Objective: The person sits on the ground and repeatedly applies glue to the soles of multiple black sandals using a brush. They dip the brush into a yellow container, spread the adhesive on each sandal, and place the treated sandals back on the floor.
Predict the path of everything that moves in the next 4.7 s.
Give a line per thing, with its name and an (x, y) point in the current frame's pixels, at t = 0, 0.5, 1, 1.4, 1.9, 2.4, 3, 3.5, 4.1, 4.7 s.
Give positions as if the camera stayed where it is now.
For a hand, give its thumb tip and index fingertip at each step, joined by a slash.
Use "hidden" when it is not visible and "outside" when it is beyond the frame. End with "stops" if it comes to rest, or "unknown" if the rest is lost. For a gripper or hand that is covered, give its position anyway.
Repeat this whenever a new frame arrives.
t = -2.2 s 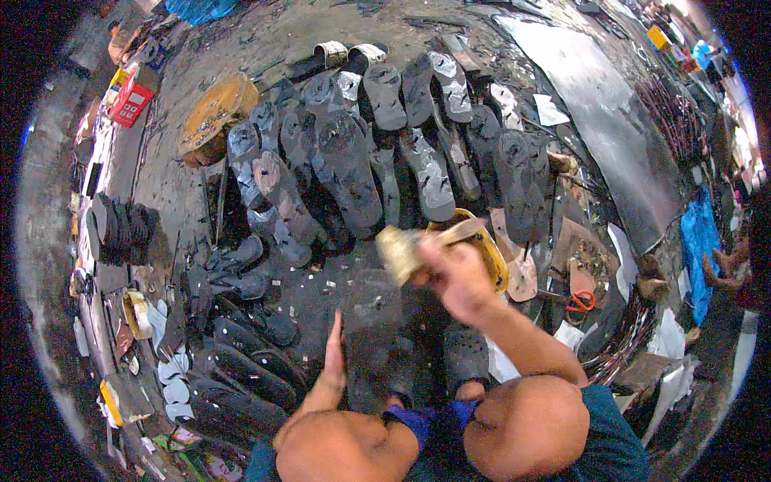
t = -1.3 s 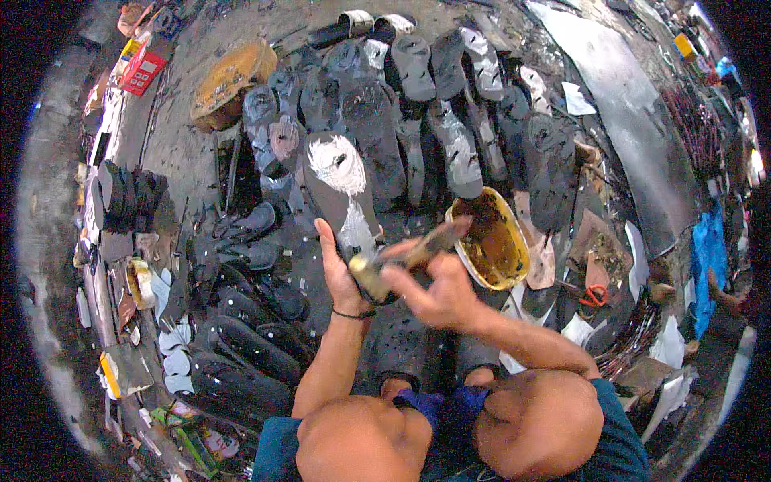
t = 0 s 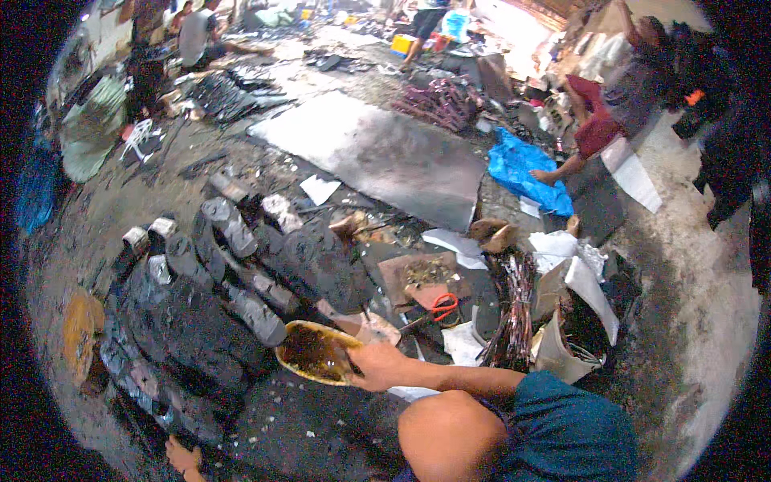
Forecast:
wooden-handled glue brush: (349, 359) (335, 362) (345, 369) (319, 372) (308, 382) (259, 387) (268, 349) (281, 393) (262, 394) (286, 392)
black sandal: hidden hidden hidden (289, 424) (290, 411) (268, 414) (284, 412) (292, 449) (222, 405) (167, 428)
left hand: (197, 450)/(167, 435) outside (340, 465)/(308, 454) (330, 450)/(301, 436) (319, 421)/(301, 403) (239, 417)/(250, 399) (252, 420)/(256, 406) (274, 461)/(299, 436) (216, 426)/(237, 397) (159, 437)/(166, 415)
right hand: (349, 380)/(360, 364) (340, 382)/(343, 367) (354, 386)/(358, 371) (322, 392)/(320, 383) (309, 402)/(305, 393) (256, 401)/(248, 389) (260, 372)/(255, 360) (278, 403)/(274, 399) (259, 408)/(256, 403) (281, 405)/(278, 398)

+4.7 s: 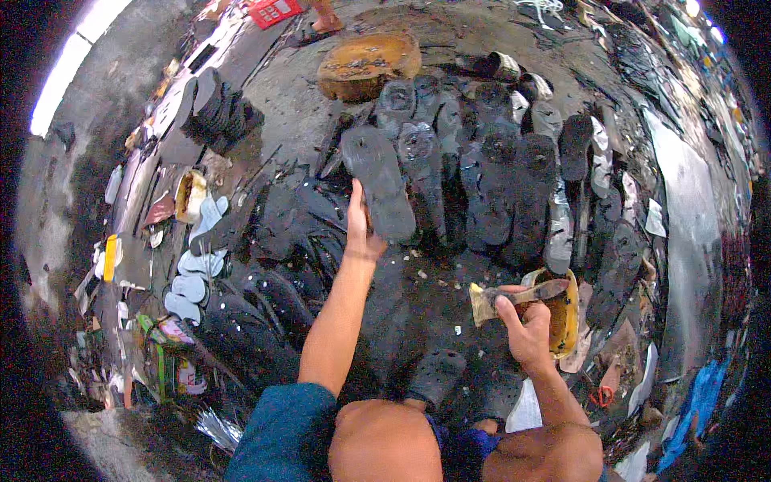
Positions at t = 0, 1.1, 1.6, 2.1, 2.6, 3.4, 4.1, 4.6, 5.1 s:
wooden-handled glue brush: (513, 298) (557, 346) (513, 275) (528, 285) (529, 284) (494, 305) (571, 298) (559, 299) (563, 370)
black sandal: (283, 223) (442, 331) (464, 297) (471, 310) (424, 334) (446, 248) (569, 222) (608, 229) (608, 229)
black sandal: (354, 264) (354, 264) (354, 264) (354, 264) (354, 264) (354, 264) (354, 264) (354, 252) (436, 330)
left hand: (356, 178)/(388, 175) (436, 375)/(444, 338) (445, 276)/(463, 273) (445, 277)/(459, 274) (393, 320)/(433, 330) (416, 239)/(458, 244) (423, 281)/(419, 248) (338, 261)/(342, 228) (415, 374)/(426, 338)
right hand: (498, 299)/(498, 291) (552, 352)/(551, 345) (507, 282)/(511, 271) (511, 286)/(517, 273) (527, 280)/(515, 274) (488, 297)/(494, 284) (557, 291)/(552, 294) (554, 301)/(561, 300) (554, 372)/(560, 372)

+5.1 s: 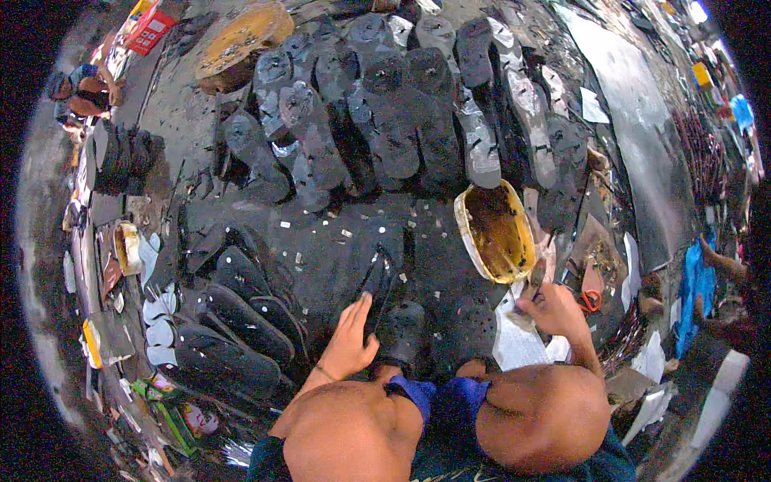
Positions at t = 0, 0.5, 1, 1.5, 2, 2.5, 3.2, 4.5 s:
wooden-handled glue brush: (530, 287) (435, 210) (435, 237) (434, 253) (425, 222) (451, 198) (368, 266) (541, 215)
black sandal: (375, 289) (387, 275) (383, 252) (361, 295) (377, 195) (346, 191) (360, 185) (538, 78)
left hand: (377, 338)/(372, 299) (351, 227)/(380, 217) (352, 239)/(370, 224) (317, 283)/(346, 271) (344, 218)/(366, 211) (309, 199)/(365, 193) (317, 204)/(362, 201) (233, 257)/(222, 222)
right hand: (521, 292)/(527, 290) (412, 229)/(416, 208) (413, 236)/(418, 220) (408, 268)/(408, 260) (405, 260)/(409, 241) (420, 208)/(422, 199) (364, 272)/(363, 257) (514, 224)/(524, 216)

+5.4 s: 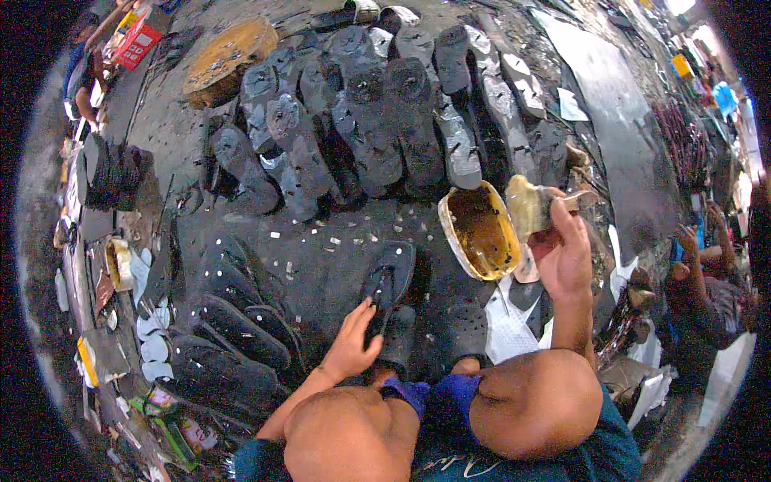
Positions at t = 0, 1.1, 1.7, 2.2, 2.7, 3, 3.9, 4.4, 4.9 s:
wooden-handled glue brush: (542, 205) (434, 212) (437, 218) (395, 242) (411, 214) (467, 210) (535, 252) (487, 217) (507, 275)
black sandal: (385, 289) (377, 250) (368, 311) (346, 207) (331, 206) (323, 111) (318, 72) stops
black sandal: hidden hidden hidden hidden hidden (149, 267) (150, 279) (202, 171) (346, 290)
left hand: (378, 339)/(370, 307) (346, 237)/(365, 232) (332, 295)/(380, 292) (317, 214)/(367, 216) (302, 209)/(347, 202) (291, 110)/(322, 98) (174, 271)/(173, 274) (160, 195)/(161, 168) (364, 254)/(362, 238)
right hand: (552, 203)/(534, 189) (403, 239)/(405, 221) (434, 212)/(423, 208) (370, 270)/(372, 251) (389, 235)/(391, 222) (440, 225)/(440, 211) (530, 245)/(534, 236) (484, 217)/(494, 213) (498, 287)/(519, 268)

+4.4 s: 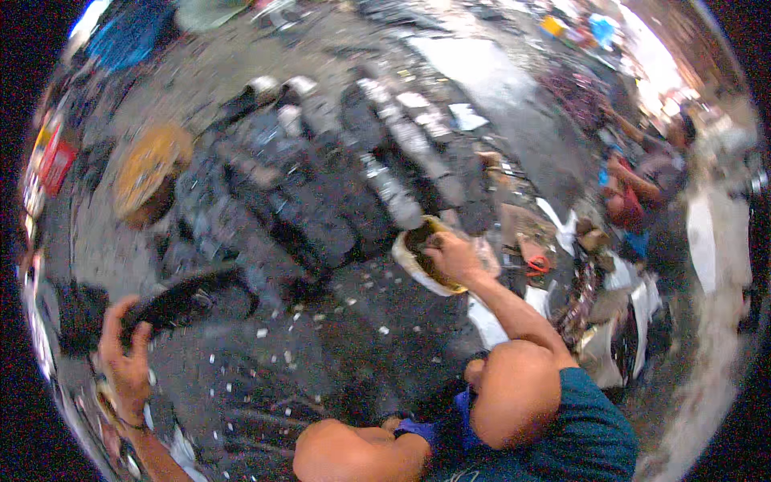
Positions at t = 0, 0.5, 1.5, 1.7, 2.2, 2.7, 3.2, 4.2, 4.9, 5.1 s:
wooden-handled glue brush: (430, 243) (469, 281) (356, 273) (365, 309) (363, 305) (363, 312) (361, 321) (342, 147) (451, 252) (469, 264)
black sandal: (190, 301) (348, 355) (344, 335) (346, 334) (331, 333) (285, 304) (278, 299) (307, 118) stops
black sandal: hidden hidden hidden hidden hidden hidden (271, 438) (280, 408) (297, 345) (341, 355)
left hand: (146, 334)/(136, 307) (342, 320)/(334, 307) (304, 319)/(324, 303) (312, 331)/(331, 314) (303, 333)/(329, 320) (261, 328)/(299, 303) (254, 322)/(301, 298) (325, 436)/(321, 420) (293, 419)/(268, 394) (351, 416)/(333, 388)
right hand: (428, 245)/(434, 237) (466, 294)/(475, 272) (353, 285)/(352, 270) (355, 310)/(351, 299) (362, 304)/(351, 301) (354, 322)/(353, 309) (354, 326)/(351, 311) (336, 143)/(330, 154) (444, 263)/(450, 250) (463, 285)/(470, 263)

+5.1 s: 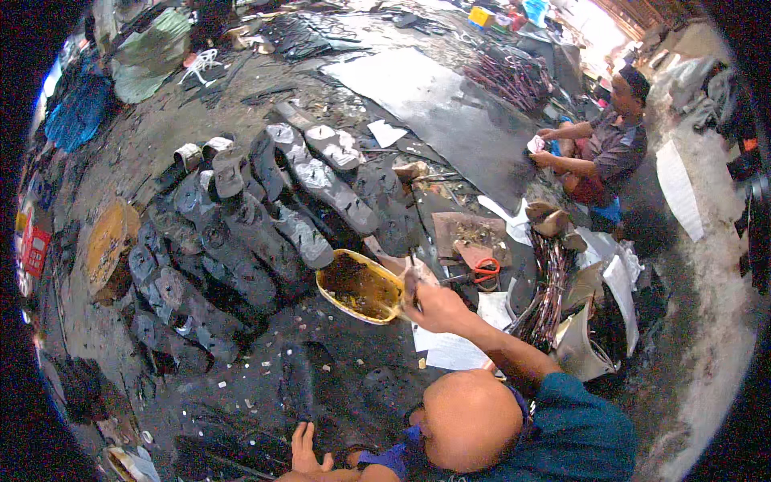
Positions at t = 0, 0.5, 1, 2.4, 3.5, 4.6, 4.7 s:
wooden-handled glue brush: (410, 287) (362, 321) (295, 303) (310, 349) (274, 339) (377, 287) (383, 289)
black sandal: (299, 392) (294, 347) (297, 387) (268, 341) (246, 344) (140, 317) (140, 317)
left hand: (324, 448)/(303, 423) (320, 360)/(290, 340) (261, 370)/(278, 354) (266, 359)/(262, 345) (222, 360)/(257, 340) (155, 369)/(142, 364) (170, 380)/(154, 369)
right hand: (406, 309)/(413, 285) (361, 336)/(357, 330) (287, 317)/(284, 304) (309, 370)/(303, 354) (253, 352)/(254, 343) (360, 296)/(360, 292) (368, 290)/(371, 283)

